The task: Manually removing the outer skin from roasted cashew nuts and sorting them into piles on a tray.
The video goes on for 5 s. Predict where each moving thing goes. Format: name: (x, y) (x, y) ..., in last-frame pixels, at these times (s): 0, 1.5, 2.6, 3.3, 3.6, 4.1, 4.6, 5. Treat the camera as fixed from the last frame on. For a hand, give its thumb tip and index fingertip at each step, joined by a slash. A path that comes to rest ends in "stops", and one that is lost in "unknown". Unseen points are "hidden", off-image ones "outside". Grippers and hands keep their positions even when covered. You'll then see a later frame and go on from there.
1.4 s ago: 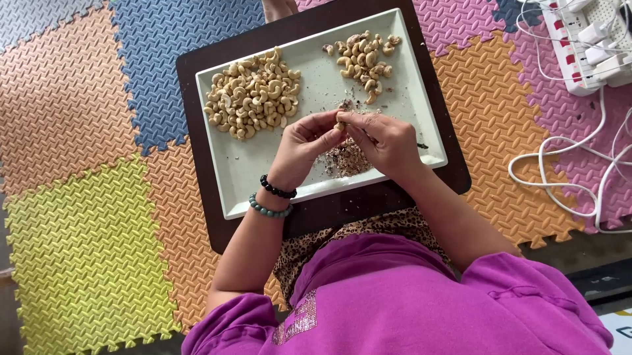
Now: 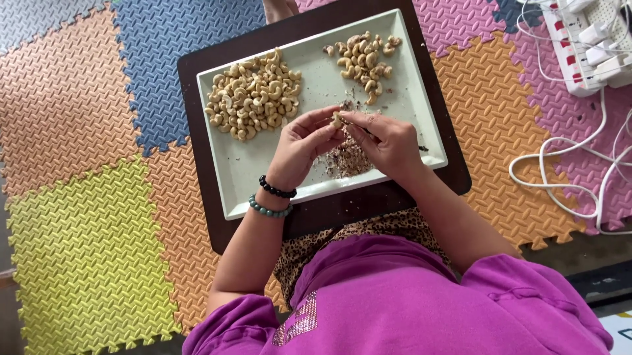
left hand: (331, 127)/(334, 109) (333, 127)/(337, 112) (338, 127)/(334, 109) (334, 127)/(329, 111) (338, 127)/(329, 109) (338, 130)/(332, 108) (341, 134)/(331, 112) (344, 134)/(334, 112)

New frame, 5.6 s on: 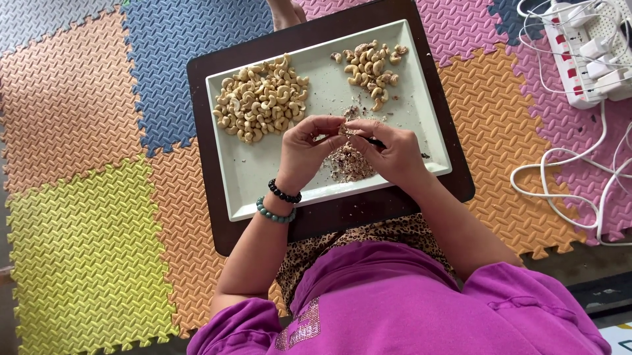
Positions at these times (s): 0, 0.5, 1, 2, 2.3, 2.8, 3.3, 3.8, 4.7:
left hand: (349, 139)/(340, 120) (347, 135)/(342, 115) (348, 137)/(339, 116) (350, 140)/(340, 116) (351, 140)/(341, 118) (352, 140)/(342, 117) (351, 138)/(341, 120) (341, 129)/(338, 115) (333, 124)/(336, 111)

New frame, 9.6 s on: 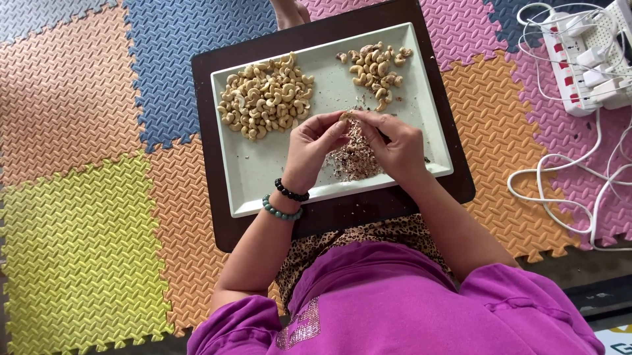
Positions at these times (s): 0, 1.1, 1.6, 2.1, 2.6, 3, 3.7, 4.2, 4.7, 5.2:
cashew nut: (346, 115) (347, 116) (340, 117) (340, 123) (344, 129) (343, 130) (339, 123) (346, 118) stops
left hand: (343, 124)/(343, 114) (341, 124)/(341, 113) (331, 117)/(339, 111) (330, 117)/(338, 112) (335, 118)/(343, 120) (336, 117)/(345, 120) (330, 115)/(340, 113) (340, 123)/(343, 109) (344, 128)/(344, 116) (344, 127)/(342, 118)
right hand: (360, 121)/(354, 114) (363, 120)/(358, 112) (351, 128)/(346, 119) (352, 132)/(346, 126) (354, 133)/(344, 124) (353, 133)/(346, 124) (360, 127)/(352, 117) stops

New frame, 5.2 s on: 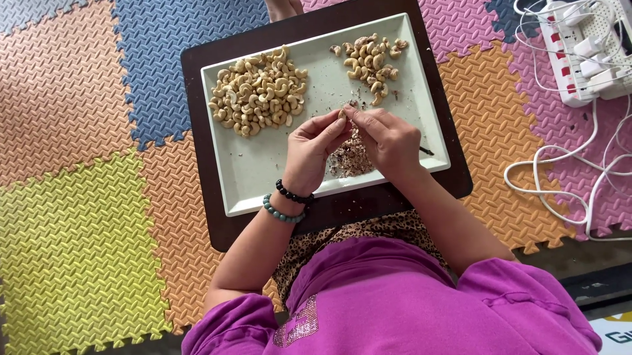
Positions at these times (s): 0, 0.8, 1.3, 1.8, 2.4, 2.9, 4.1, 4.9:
left hand: (340, 123)/(339, 113) (339, 122)/(337, 112) (340, 122)/(338, 113) (341, 121)/(337, 113) (329, 114)/(327, 103) (340, 122)/(329, 104) (337, 124)/(333, 108) (339, 125)/(335, 108)

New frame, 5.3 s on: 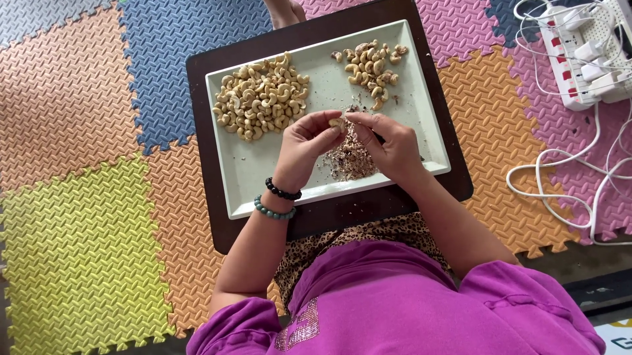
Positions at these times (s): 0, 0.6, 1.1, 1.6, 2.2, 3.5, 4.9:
small black-handled knife: (381, 139) (379, 142) (380, 139) (381, 140) (381, 137) (397, 153) (393, 149)
cashew nut: (354, 79) (354, 79) (354, 79) (354, 79) (354, 79) (342, 77) (320, 116)
left hand: (337, 129)/(335, 114) (342, 133)/(337, 119) (342, 132)/(337, 118) (344, 133)/(337, 121) (333, 120)/(335, 117) (344, 89)/(343, 79) (324, 120)/(320, 111)
right hand: (355, 125)/(347, 116) (349, 130)/(342, 121) (354, 123)/(347, 116) (353, 125)/(346, 118) (360, 122)/(354, 112) (358, 144)/(352, 134) (355, 143)/(351, 135)

